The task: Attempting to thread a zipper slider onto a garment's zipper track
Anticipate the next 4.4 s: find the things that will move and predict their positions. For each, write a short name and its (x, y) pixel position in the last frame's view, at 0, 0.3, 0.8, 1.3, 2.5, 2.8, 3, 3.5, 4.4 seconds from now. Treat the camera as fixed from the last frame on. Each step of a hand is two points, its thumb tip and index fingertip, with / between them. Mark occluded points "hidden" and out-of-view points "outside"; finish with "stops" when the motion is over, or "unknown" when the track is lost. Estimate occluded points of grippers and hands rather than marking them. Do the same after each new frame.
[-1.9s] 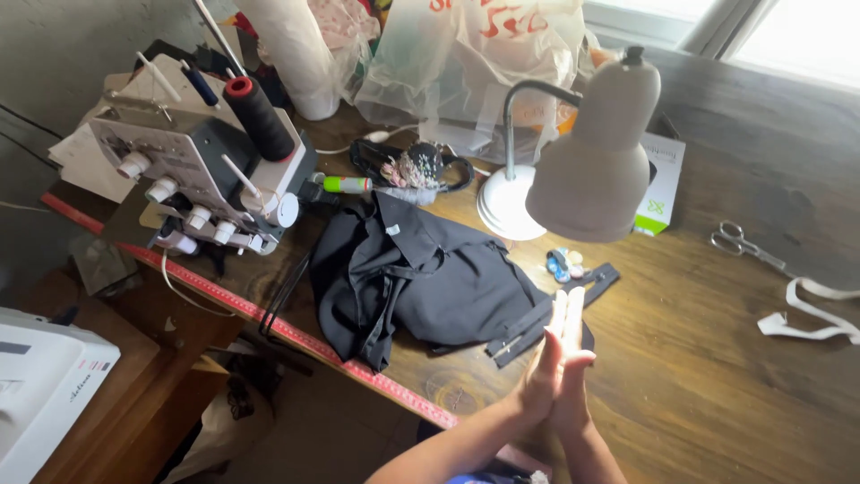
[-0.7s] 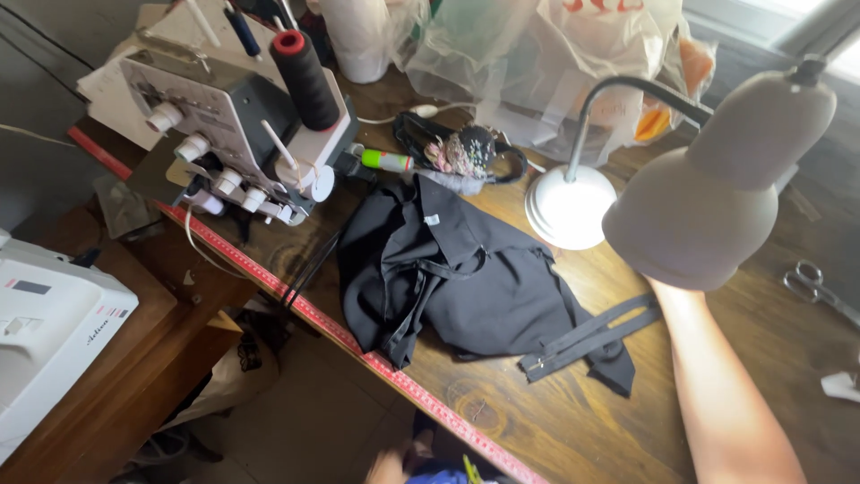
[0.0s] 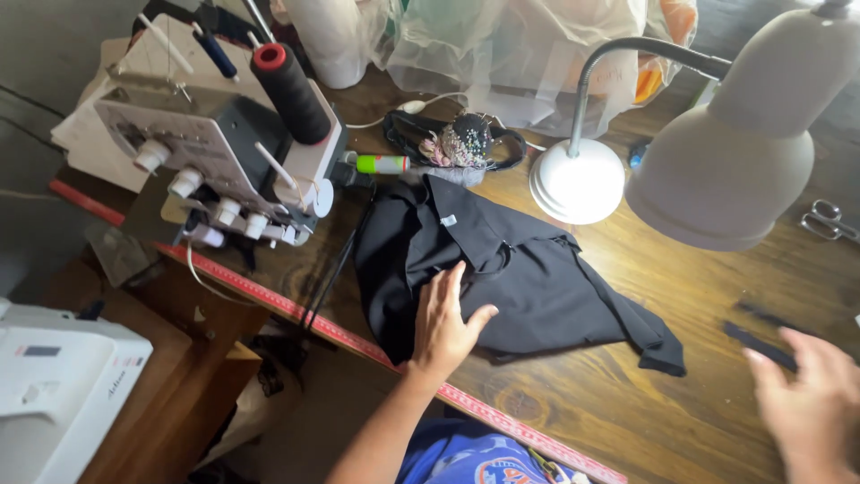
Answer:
black garment: (490, 276) (484, 273) (589, 325) (617, 320) (591, 317) (591, 318) (591, 309) stops
black zipper: (779, 343) (824, 348) stops
left hand: (494, 307)/(461, 264) (473, 305)/(467, 306) (515, 323)/(505, 322) (582, 310)/(555, 319) (589, 279)/(576, 256) (580, 281)/(572, 267) (575, 276)/(575, 264) (572, 272)/(571, 265) (585, 255)/(579, 247)
right hand: (756, 352)/(786, 331) (571, 299)/(606, 274) (751, 396)/(746, 365) (579, 333)/(598, 314) (602, 290)/(595, 289) (605, 296)/(608, 286) (604, 303)/(602, 300) (605, 308)/(613, 300) (602, 268)/(602, 263)

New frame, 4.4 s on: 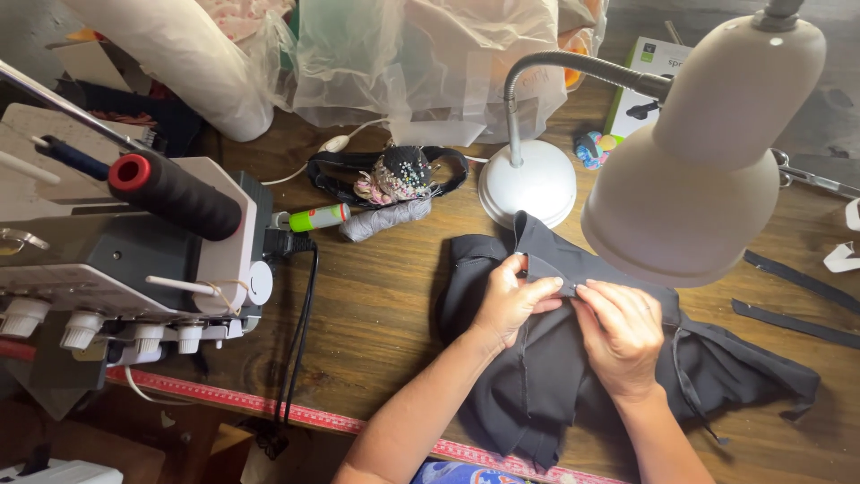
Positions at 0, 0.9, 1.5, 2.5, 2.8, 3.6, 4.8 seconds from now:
black garment: (578, 343) (583, 347) (581, 342) (596, 345) (599, 339) (592, 348) (706, 404)
left hand: (560, 279)/(551, 267) (566, 266)/(570, 274) (552, 266)/(558, 260) (523, 361)/(515, 359) (527, 410)/(532, 388) (483, 269)/(493, 260) (536, 405)/(551, 387)
right hand: (581, 295)/(580, 290) (593, 278)/(585, 273) (584, 292)/(575, 294) (559, 417)/(576, 384) (601, 369)/(593, 365) (645, 313)/(630, 302) unknown

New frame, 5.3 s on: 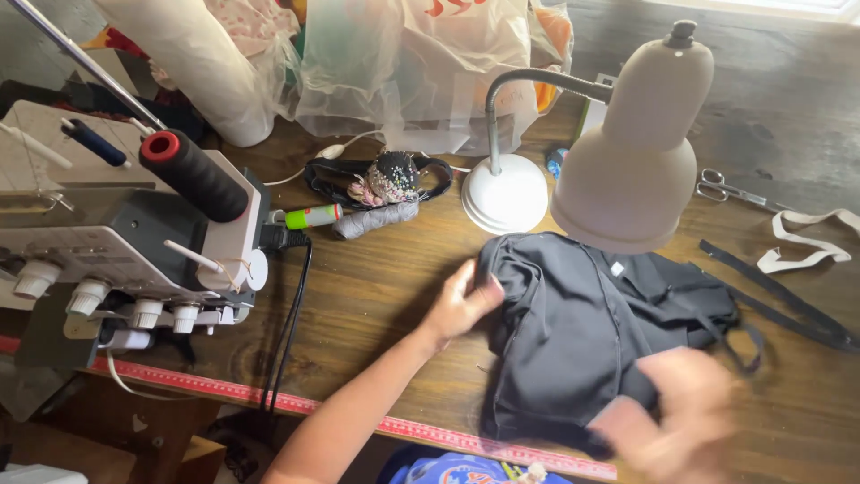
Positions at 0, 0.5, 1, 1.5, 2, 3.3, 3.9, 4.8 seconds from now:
black garment: (591, 329) (582, 328) (607, 340) (580, 327) (512, 332) (471, 324) (459, 322) (462, 342)
left hand: (499, 286)/(490, 269) (502, 283)/(508, 261) (555, 395)/(572, 357) (536, 435)/(568, 381) (418, 394)/(410, 369) (409, 313)/(387, 274) (489, 367)/(472, 348) (451, 380)/(433, 364)
right hand: (612, 411)/(643, 359) (572, 394)/(610, 353) (732, 431)/(730, 404) (608, 368)/(599, 337) (551, 447)/(575, 378) (463, 410)/(469, 345) (510, 367)/(509, 356) (544, 363)/(522, 339)

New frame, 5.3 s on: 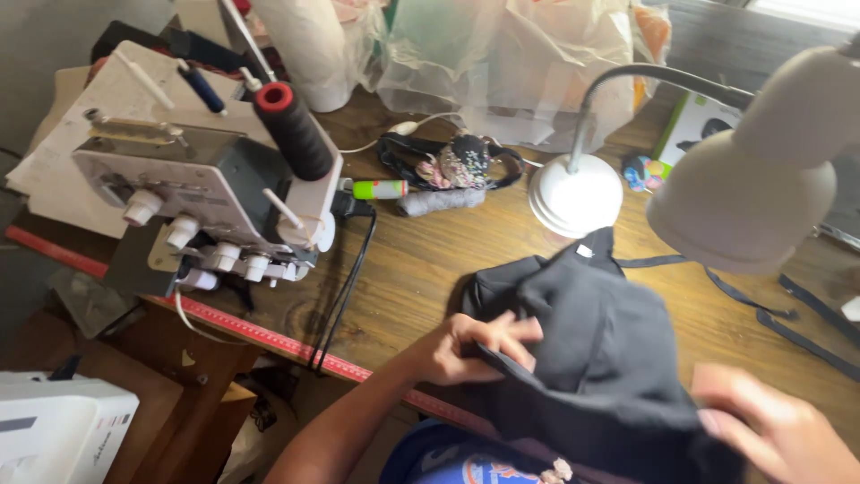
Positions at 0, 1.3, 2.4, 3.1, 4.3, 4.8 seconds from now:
black garment: (585, 356) (602, 353) (638, 362) (628, 361) stops
left hand: (502, 372)/(491, 356) (491, 348)/(465, 306) (642, 282)/(641, 281) (615, 269)/(616, 267) (585, 321)/(589, 320) (556, 296)/(584, 300)
right hand: (701, 421)/(690, 395) (715, 455)/(682, 443) (697, 369)/(711, 345) (644, 323)/(663, 306) (664, 338)/(659, 340) (659, 344)/(659, 346)

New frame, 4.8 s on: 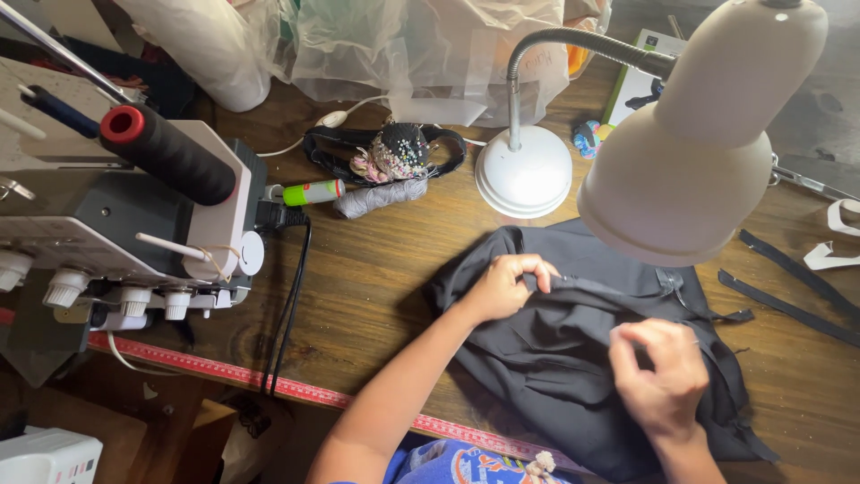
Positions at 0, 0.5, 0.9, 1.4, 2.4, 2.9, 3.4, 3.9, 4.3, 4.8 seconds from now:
black garment: (591, 343) (587, 340) (581, 327) (574, 334) (568, 341) stops
left hand: (514, 288)/(542, 291) (565, 278)/(587, 258) (532, 344)/(524, 329) (557, 345)/(558, 355) (531, 301)/(517, 291) (534, 322)/(540, 294) (543, 320)/(542, 319) (549, 324)/(548, 315) (545, 336)/(551, 331) (545, 332)/(542, 325)
right hand: (621, 330)/(620, 333) (602, 391)/(608, 373) (611, 396)/(625, 355) (666, 374)/(660, 358) (580, 323)/(587, 296) (562, 325)/(566, 300) (568, 322)/(574, 295) (559, 314)/(567, 291) (564, 312)/(577, 301) (787, 292)/(821, 274)

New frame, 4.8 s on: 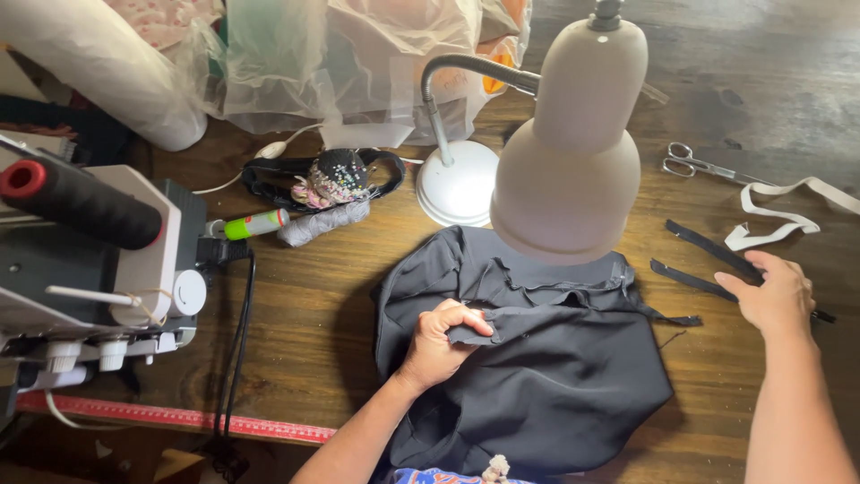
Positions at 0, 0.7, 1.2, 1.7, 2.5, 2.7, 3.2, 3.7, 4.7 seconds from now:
black zipper: (732, 269) (702, 268) (632, 279) (605, 287) (595, 286) (594, 288) (549, 274) (542, 284) (566, 297)
left hand: (492, 339)/(488, 333) (492, 339)/(487, 336) (501, 362)/(502, 353) (488, 318)/(487, 320) (489, 304)/(496, 306) (491, 302)/(495, 298) (501, 274)/(501, 272) (499, 281)/(506, 271) (478, 298)/(493, 297)
right hand: (719, 275)/(746, 255) (683, 294)/(690, 285) (618, 285)/(616, 264) (527, 306)/(525, 296) (541, 299)/(539, 307) (538, 296)/(535, 300) (539, 284)/(531, 278) (544, 287)/(538, 287) (545, 297)/(545, 293)

